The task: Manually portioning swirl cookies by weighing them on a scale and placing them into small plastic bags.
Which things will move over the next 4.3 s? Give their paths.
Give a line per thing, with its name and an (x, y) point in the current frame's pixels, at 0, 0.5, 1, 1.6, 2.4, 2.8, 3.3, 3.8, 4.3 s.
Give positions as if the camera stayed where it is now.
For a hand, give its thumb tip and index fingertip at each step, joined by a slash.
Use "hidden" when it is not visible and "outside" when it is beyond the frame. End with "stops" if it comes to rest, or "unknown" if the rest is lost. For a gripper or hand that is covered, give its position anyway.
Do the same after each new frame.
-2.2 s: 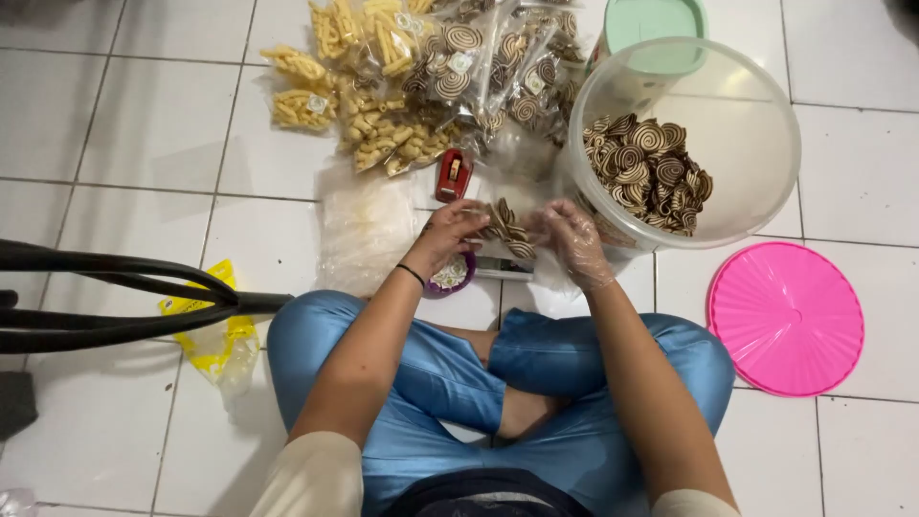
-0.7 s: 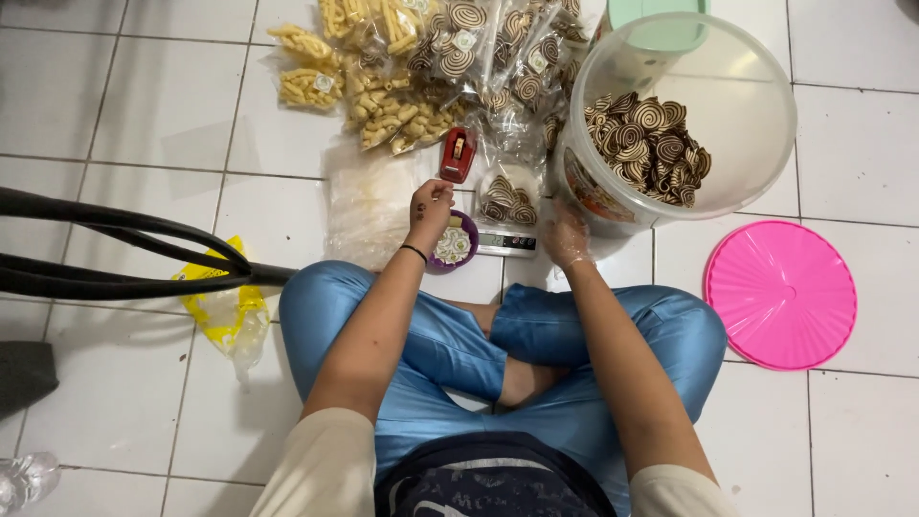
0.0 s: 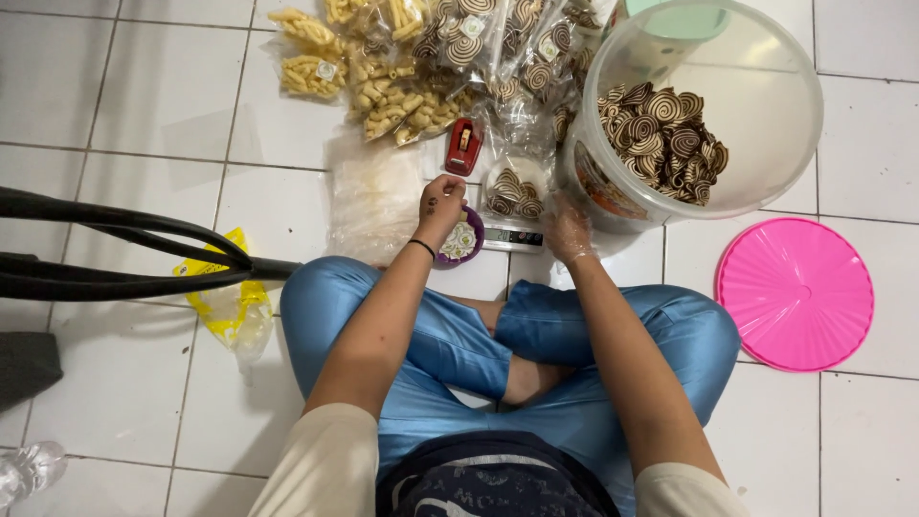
small clear plastic bag of swirl cookies: (514, 190) (514, 190) (506, 188) (500, 187) (488, 204) (483, 199) (407, 168) (418, 165) (424, 168)
left hand: (461, 187)/(464, 184) (467, 189)/(469, 187) (469, 191)/(474, 189) (476, 174)/(488, 198) (465, 162)/(469, 190) (460, 165)/(471, 191) (363, 146)/(389, 156) (376, 151)/(400, 161) (381, 150)/(405, 163)
right hand: (546, 216)/(554, 194) (526, 197)/(549, 182) (522, 176)/(549, 160) (519, 187)/(524, 185) (504, 175)/(523, 115) (502, 133)/(502, 131) (442, 254)/(435, 235) (453, 228)/(455, 234) (450, 227)/(457, 226)

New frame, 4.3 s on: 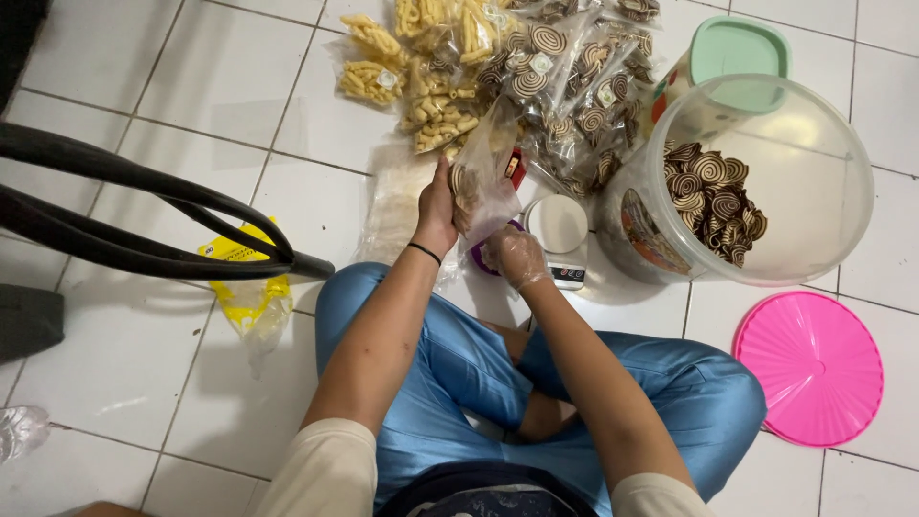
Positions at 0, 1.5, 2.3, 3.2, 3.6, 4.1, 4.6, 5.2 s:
right hand: (492, 245)/(499, 246) (505, 239)/(509, 240) (559, 208)/(556, 206) (493, 203)/(505, 201) (566, 156)/(559, 144) (542, 248)/(553, 202) (535, 249)/(544, 199) (479, 207)/(481, 144)

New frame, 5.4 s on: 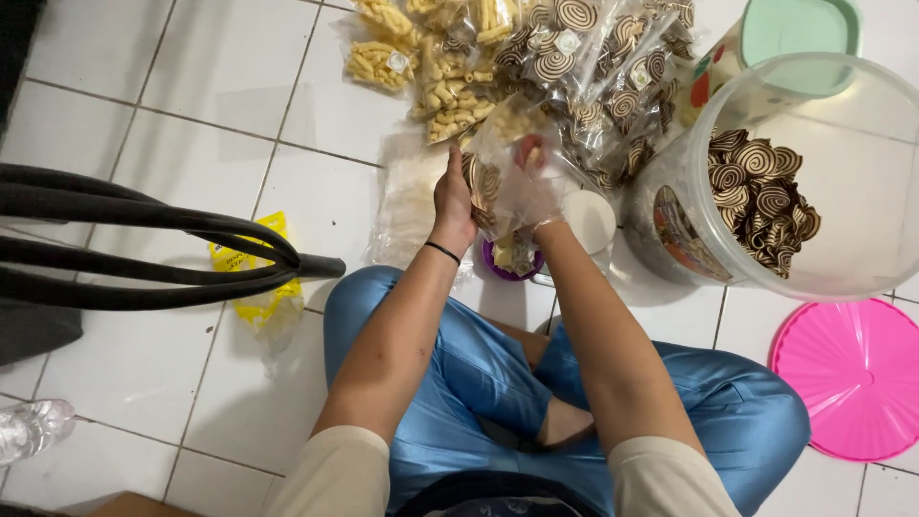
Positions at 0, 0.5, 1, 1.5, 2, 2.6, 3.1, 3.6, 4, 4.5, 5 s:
small clear plastic bag of swirl cookies: (492, 181) (490, 179) (499, 184) (575, 262) (550, 267) (553, 266) (556, 264) (555, 262) (562, 260) (563, 257) (584, 244)
left hand: (450, 152)/(471, 165) (445, 150)/(469, 162) (452, 150)/(464, 160) (540, 221)/(553, 187) (549, 228)/(552, 237) (544, 226)/(555, 230) (545, 224)/(554, 227) (546, 219)/(552, 220) (543, 218)/(554, 217) (537, 209)/(542, 199) (556, 234)/(549, 238)
right hand: (502, 187)/(522, 129) (495, 225)/(501, 138) (519, 245)/(517, 190) (597, 242)/(589, 244) (578, 258)/(586, 238) (598, 247)/(594, 236) (596, 246)/(592, 242) (605, 240)/(602, 234) (599, 243)/(600, 233) (621, 239)/(620, 229) (666, 226)/(670, 217)

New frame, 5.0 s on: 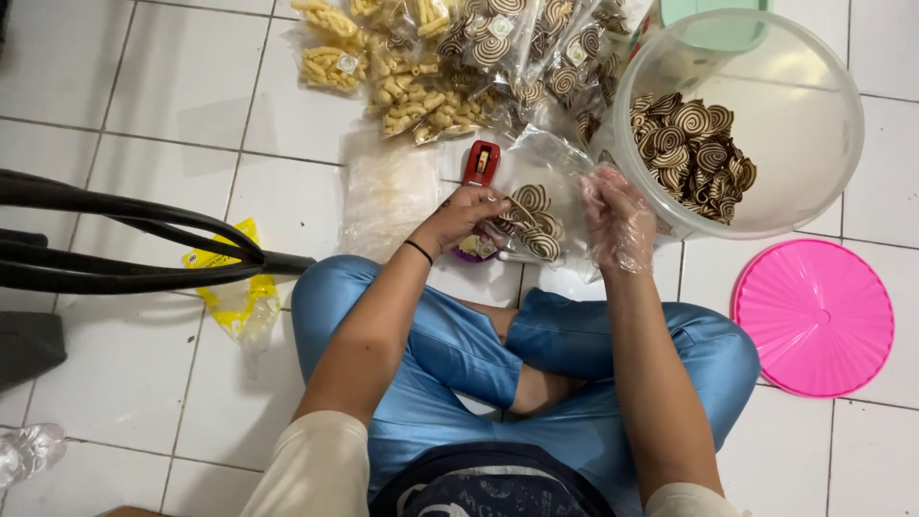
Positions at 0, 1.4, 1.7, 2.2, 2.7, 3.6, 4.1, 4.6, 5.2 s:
small clear plastic bag of swirl cookies: (536, 210) (502, 205) (501, 202) (501, 194) (504, 195) (513, 193) (509, 182) (515, 190) (513, 206)
left hand: (508, 202)/(505, 209) (487, 165)/(463, 162) (480, 161)/(462, 163) (477, 154)/(458, 156) (485, 159)/(459, 152) (508, 204)/(494, 163) (500, 189)/(483, 160) (503, 192)/(492, 159) (508, 204)/(502, 174)
right hand: (606, 183)/(611, 175) (551, 219)/(548, 200) (569, 203)/(589, 208) (575, 191)/(589, 185) (562, 205)/(574, 210) (573, 210)/(564, 201) (576, 201)/(592, 182) (556, 222)/(547, 198) (522, 243)/(520, 234)

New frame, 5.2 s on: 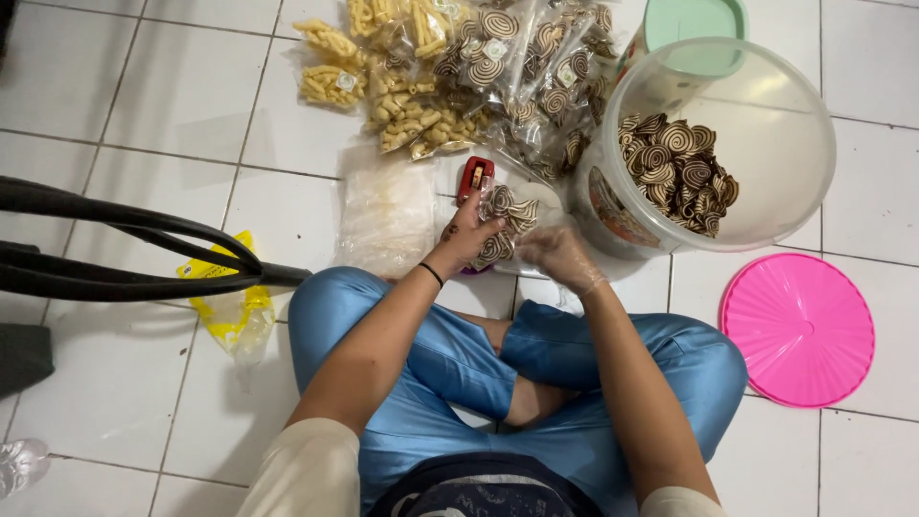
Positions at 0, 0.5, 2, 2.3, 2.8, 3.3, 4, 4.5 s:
small clear plastic bag of swirl cookies: (508, 223) (514, 220) (503, 228) (489, 245) (518, 235) (510, 255) (514, 261) (515, 253)
left hand: (504, 220)/(497, 192) (506, 221)/(499, 192) (493, 206)/(500, 210) (498, 206)/(528, 245) (488, 203)/(510, 207) (502, 226)/(513, 228) (506, 232)/(512, 233) (498, 219)/(506, 216)
right hand: (518, 257)/(515, 249) (517, 251)/(518, 247) (583, 212)/(579, 188) (530, 253)/(540, 220) (555, 225)/(562, 230) (537, 242)/(539, 234) (557, 231)/(555, 224) (544, 228)/(541, 218)

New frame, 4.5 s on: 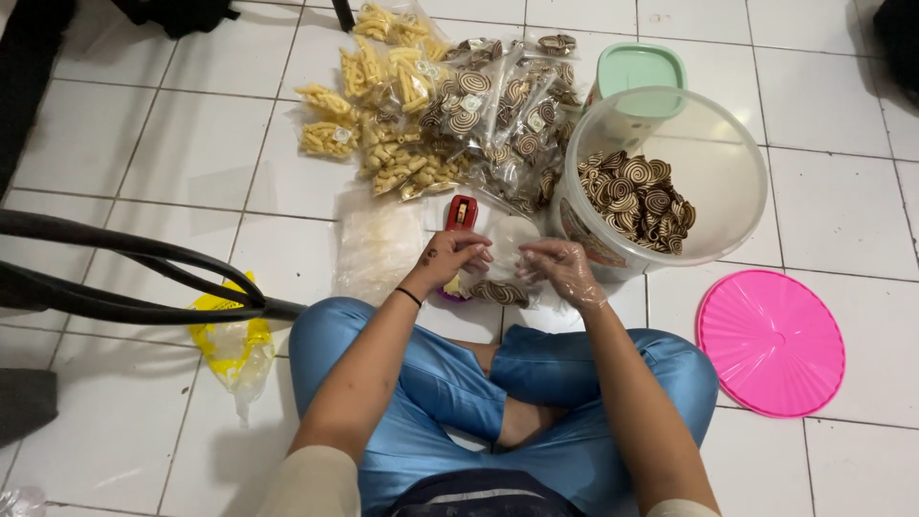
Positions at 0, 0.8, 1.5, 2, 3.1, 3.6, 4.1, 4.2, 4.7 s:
right hand: (524, 253)/(522, 245) (528, 263)/(527, 253) (534, 258)/(536, 241) (542, 253)/(542, 245) (527, 267)/(529, 258) (545, 251)/(548, 249) (524, 279)/(534, 226) (530, 256)/(529, 245) (541, 260)/(539, 250)

